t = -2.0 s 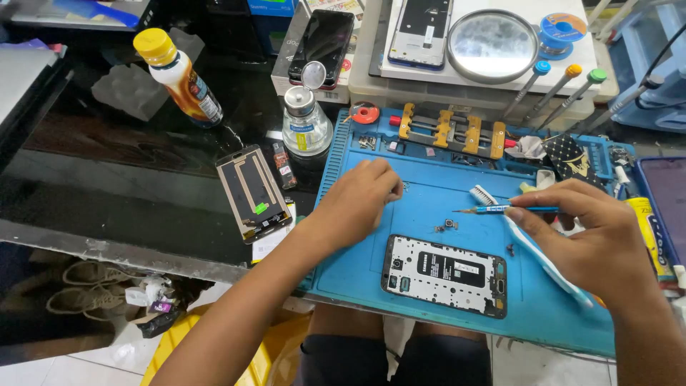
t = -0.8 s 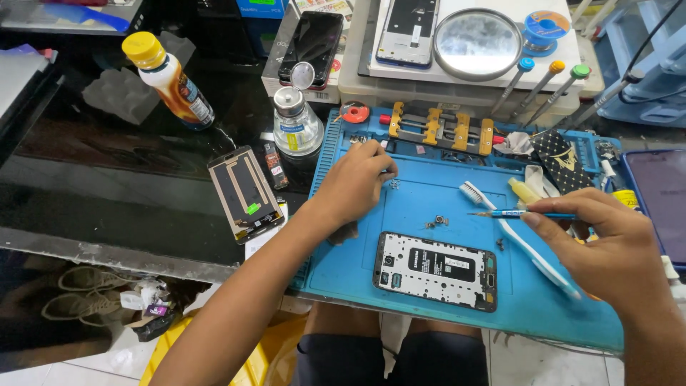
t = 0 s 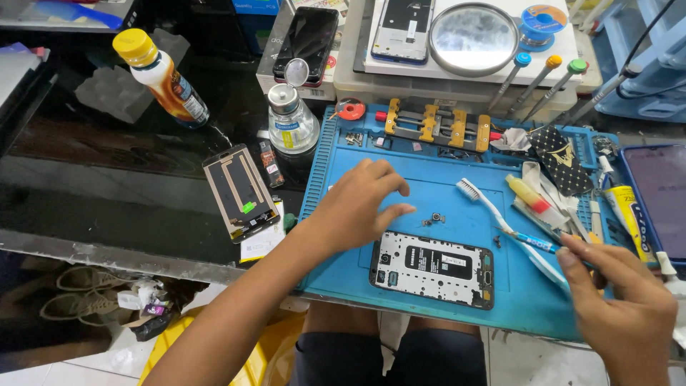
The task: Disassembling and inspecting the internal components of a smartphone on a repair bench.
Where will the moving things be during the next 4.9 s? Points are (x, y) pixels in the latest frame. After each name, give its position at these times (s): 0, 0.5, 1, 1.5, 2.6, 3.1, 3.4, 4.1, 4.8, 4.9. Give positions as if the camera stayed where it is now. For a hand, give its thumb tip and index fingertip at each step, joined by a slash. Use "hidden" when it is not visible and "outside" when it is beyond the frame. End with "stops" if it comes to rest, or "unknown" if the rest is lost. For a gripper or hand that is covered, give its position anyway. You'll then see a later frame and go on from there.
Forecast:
blue precision screwdriver: (544, 247) (535, 258) (527, 257) (522, 255) (542, 245) stops
phone body with circuit board and Samsung battery: (432, 269) (432, 269) (435, 267) (428, 271) (445, 242) (464, 260) (446, 256) (451, 259) (446, 261) (445, 261)
black phone rear housing with white plate: (432, 270) (432, 270) (435, 268) (428, 272) (445, 242) (464, 260) (446, 256) (451, 259) (446, 261) (445, 261)
left hand: (411, 211)/(403, 197) (391, 301)/(394, 226) (387, 298)/(398, 225) (385, 305)/(390, 233) (419, 252)/(355, 196) (448, 275)/(458, 201) (451, 277)/(482, 242) (441, 259)/(428, 215) (437, 260)/(422, 231) (438, 260)/(422, 232)
right hand: (563, 257)/(570, 232) (539, 275)/(555, 258) (534, 273)/(544, 260) (535, 279)/(546, 269) (490, 276)/(503, 255) (523, 322)/(552, 254) (500, 284)/(503, 263) (494, 287)/(486, 259) (463, 252)/(449, 268) (463, 253)/(466, 278)

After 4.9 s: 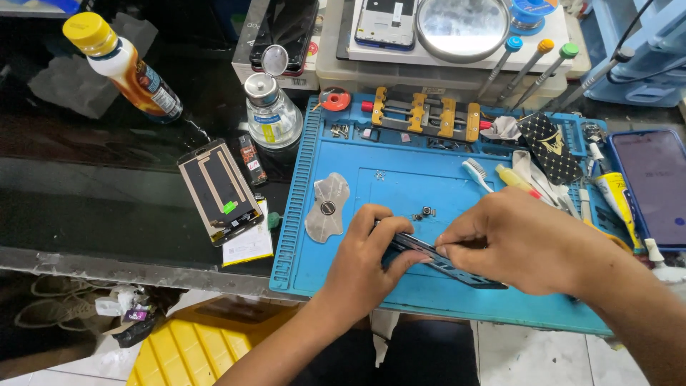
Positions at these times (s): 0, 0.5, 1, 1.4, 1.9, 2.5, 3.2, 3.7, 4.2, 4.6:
phone body with circuit board and Samsung battery: (434, 257) (431, 257) (445, 257) (448, 257) (449, 257) (442, 249) (442, 257) (450, 237) (465, 229) (455, 231)
black phone rear housing with white plate: (434, 257) (431, 257) (445, 257) (448, 257) (449, 257) (444, 248) (442, 255) (450, 235) (468, 225) (459, 227)
left hand: (426, 257)/(410, 229) (427, 257)/(410, 229) (427, 252)/(413, 222) (428, 251)/(413, 222) (429, 250)/(415, 222) (426, 239)/(413, 203) (415, 244)/(400, 213) (410, 237)/(403, 213) (492, 283)/(447, 165) (485, 285)/(432, 172)
right hand: (452, 249)/(456, 275) (456, 243)/(483, 248) (523, 269)/(492, 249) (530, 291)/(509, 266) (514, 280)/(504, 255) (531, 260)/(513, 233) (535, 278)/(521, 229) (526, 252)/(529, 209) (534, 238)/(527, 208) (519, 235)/(507, 208)

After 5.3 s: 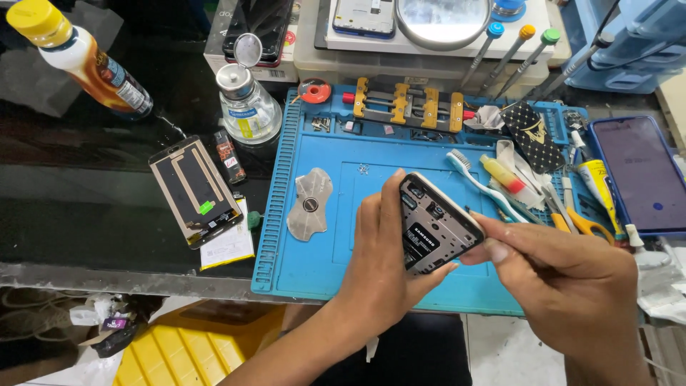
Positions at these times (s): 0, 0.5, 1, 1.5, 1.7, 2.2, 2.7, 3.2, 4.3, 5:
phone body with circuit board and Samsung battery: (429, 233) (418, 221) (401, 230) (414, 235) (415, 235) (413, 228) (416, 225) (431, 247) (431, 252) (429, 255)
black phone rear housing with white plate: (433, 227) (420, 217) (401, 230) (414, 235) (415, 235) (413, 228) (416, 225) (433, 243) (435, 247) (433, 251)
left hand: (449, 269)/(399, 175) (469, 256)/(396, 155) (396, 173)/(384, 167) (429, 187)/(403, 164) (434, 191)/(405, 165) (447, 196)/(400, 165) (454, 199)/(402, 169) (476, 257)/(427, 205) (475, 270)/(434, 214) (471, 272)/(430, 222)
right hand: (494, 245)/(486, 216) (462, 223)/(459, 191) (425, 283)/(439, 235) (445, 226)/(444, 201) (450, 225)/(452, 198) (447, 252)/(448, 213) (450, 281)/(446, 238) (496, 259)/(491, 233) (496, 272)/(475, 238) (487, 263)/(482, 250)

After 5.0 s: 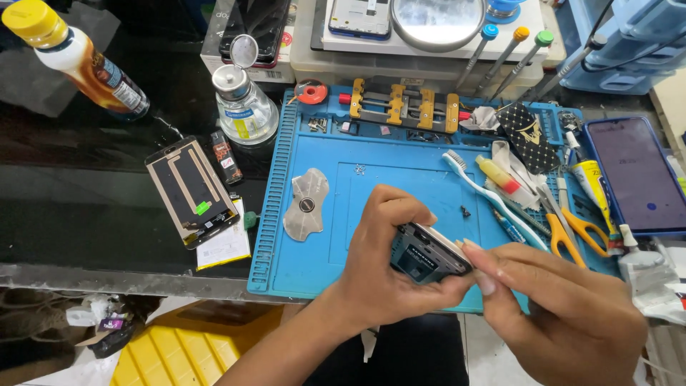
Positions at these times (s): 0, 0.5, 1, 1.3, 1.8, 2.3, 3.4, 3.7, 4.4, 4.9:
phone body with circuit board and Samsung battery: (426, 257) (439, 268) (434, 265) (432, 262) (440, 259) (434, 251) (414, 231) (418, 227) (387, 209) (400, 209)
black phone rear housing with white plate: (429, 253) (442, 266) (436, 262) (434, 259) (444, 256) (436, 249) (416, 227) (418, 227) (387, 209) (400, 209)
left hand: (466, 274)/(426, 225) (481, 289)/(448, 237) (473, 287)/(427, 212) (478, 282)/(402, 193) (485, 286)/(408, 199) (468, 274)/(430, 234) (451, 262)/(383, 198) (455, 280)/(459, 271) (384, 186)/(343, 139) (395, 191)/(338, 147)
right hand: (482, 265)/(478, 252) (496, 287)/(496, 269) (471, 259)/(471, 269) (448, 245)/(456, 262) (453, 217)/(446, 243) (489, 270)/(452, 239) (479, 252)/(463, 219) (465, 268)/(456, 196) (449, 273)/(427, 232) (468, 259)/(450, 227)

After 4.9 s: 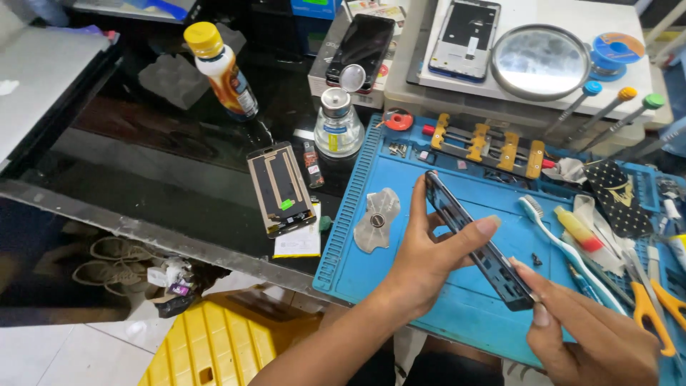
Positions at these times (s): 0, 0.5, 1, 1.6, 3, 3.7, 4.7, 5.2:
phone body with circuit board and Samsung battery: (477, 241) (470, 230) (468, 229) (466, 230) (490, 267) (493, 262) (499, 253) (523, 234)
black phone rear housing with white plate: (477, 241) (470, 230) (468, 229) (468, 231) (500, 268) (501, 263) (505, 249) (529, 232)
left hand: (487, 222)/(423, 173) (486, 218)/(441, 158) (489, 220)/(441, 153) (497, 229)/(453, 163) (522, 300)/(494, 193) (518, 288)/(504, 202) (531, 296)/(529, 214) (543, 294)/(569, 195)
right hand: (539, 305)/(524, 270) (529, 298)/(518, 266) (518, 305)/(511, 270) (516, 302)/(509, 272) (528, 274)/(525, 239) (517, 261)/(518, 223) (544, 272)/(548, 250) (585, 258)/(593, 233)

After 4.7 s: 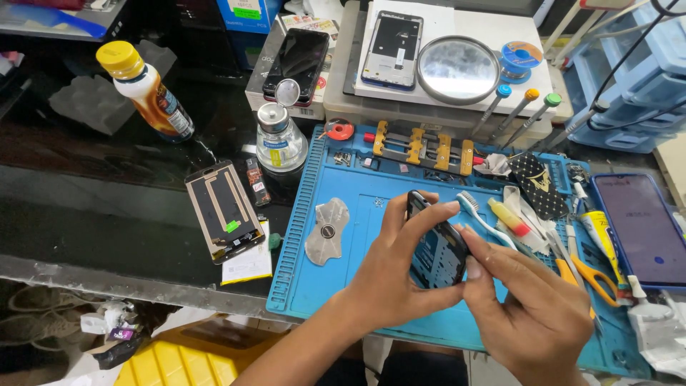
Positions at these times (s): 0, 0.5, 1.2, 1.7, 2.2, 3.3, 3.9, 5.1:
phone body with circuit board and Samsung battery: (435, 247) (453, 227) (427, 204) (417, 206) (397, 193) (395, 183) (401, 188) (442, 231)
black phone rear housing with white plate: (439, 242) (458, 223) (444, 199) (471, 196) (529, 190) (566, 217) (565, 224) (536, 184)
left hand: (466, 284)/(455, 207) (476, 279)/(483, 187) (441, 206)/(426, 120) (426, 191)/(428, 121) (391, 170)/(402, 121) (383, 163)/(425, 140) (390, 169)/(433, 147) (420, 202)/(436, 186)
right hand: (475, 259)/(476, 239) (507, 242)/(511, 218) (461, 253)/(460, 210) (505, 242)/(491, 211) (587, 216)/(563, 233) (630, 218)/(629, 222) (587, 239)/(626, 216) (473, 220)/(452, 203)

